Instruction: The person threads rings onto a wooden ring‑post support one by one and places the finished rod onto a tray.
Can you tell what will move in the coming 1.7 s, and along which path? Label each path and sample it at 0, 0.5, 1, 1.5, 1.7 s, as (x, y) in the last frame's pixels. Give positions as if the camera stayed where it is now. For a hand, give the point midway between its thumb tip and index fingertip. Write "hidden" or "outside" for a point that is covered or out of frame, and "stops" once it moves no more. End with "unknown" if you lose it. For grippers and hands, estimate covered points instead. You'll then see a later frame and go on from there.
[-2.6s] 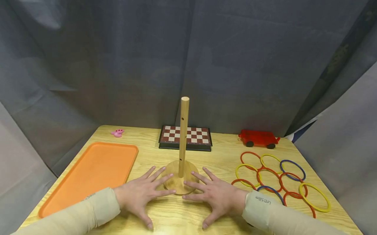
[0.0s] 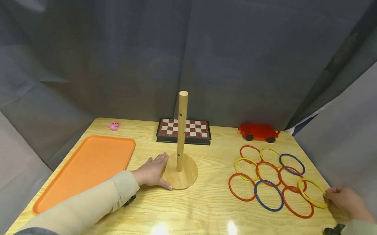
yellow plastic ring: hidden hidden (287, 137) (233, 105) (207, 104)

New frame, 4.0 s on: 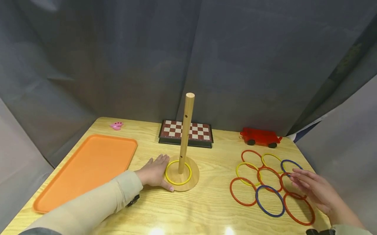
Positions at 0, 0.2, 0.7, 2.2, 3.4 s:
red plastic ring: (299, 208) (299, 208) (299, 208) hidden (224, 113)
right hand: (296, 171) (306, 181) (312, 195) unknown

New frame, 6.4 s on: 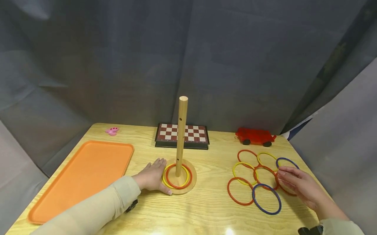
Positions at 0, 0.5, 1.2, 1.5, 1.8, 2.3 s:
blue plastic ring: (267, 198) (267, 198) (266, 198) (263, 176) (244, 148) (197, 101)
right hand: (282, 170) (286, 189) (279, 191) (274, 171) (255, 144) (212, 99)

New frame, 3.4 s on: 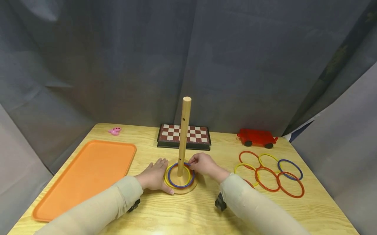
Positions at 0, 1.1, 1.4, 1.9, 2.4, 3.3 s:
red plastic ring: hidden (242, 191) (242, 191) (242, 191) (240, 190) (217, 98)
right hand: (195, 165) (256, 170) (257, 179) (255, 182) (253, 181) (229, 99)

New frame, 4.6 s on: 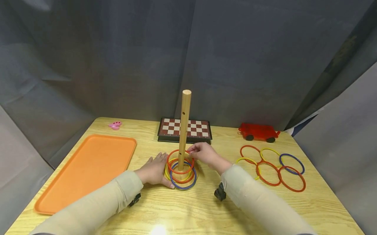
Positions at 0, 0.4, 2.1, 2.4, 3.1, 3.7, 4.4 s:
red plastic ring: (292, 179) (292, 179) (292, 179) (292, 179) (289, 177) (257, 137) (202, 98)
right hand: (194, 153) (195, 156) (310, 168) (306, 175) (303, 172) (270, 134) (219, 95)

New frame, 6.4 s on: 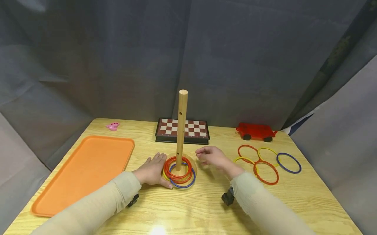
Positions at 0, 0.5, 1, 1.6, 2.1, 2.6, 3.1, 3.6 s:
red plastic ring: (266, 172) (266, 172) (266, 172) (266, 172) (266, 176) (257, 150) (228, 121) (202, 96)
right hand: (203, 153) (245, 147) (276, 157) (278, 167) (277, 168) (269, 145) (243, 116) (219, 94)

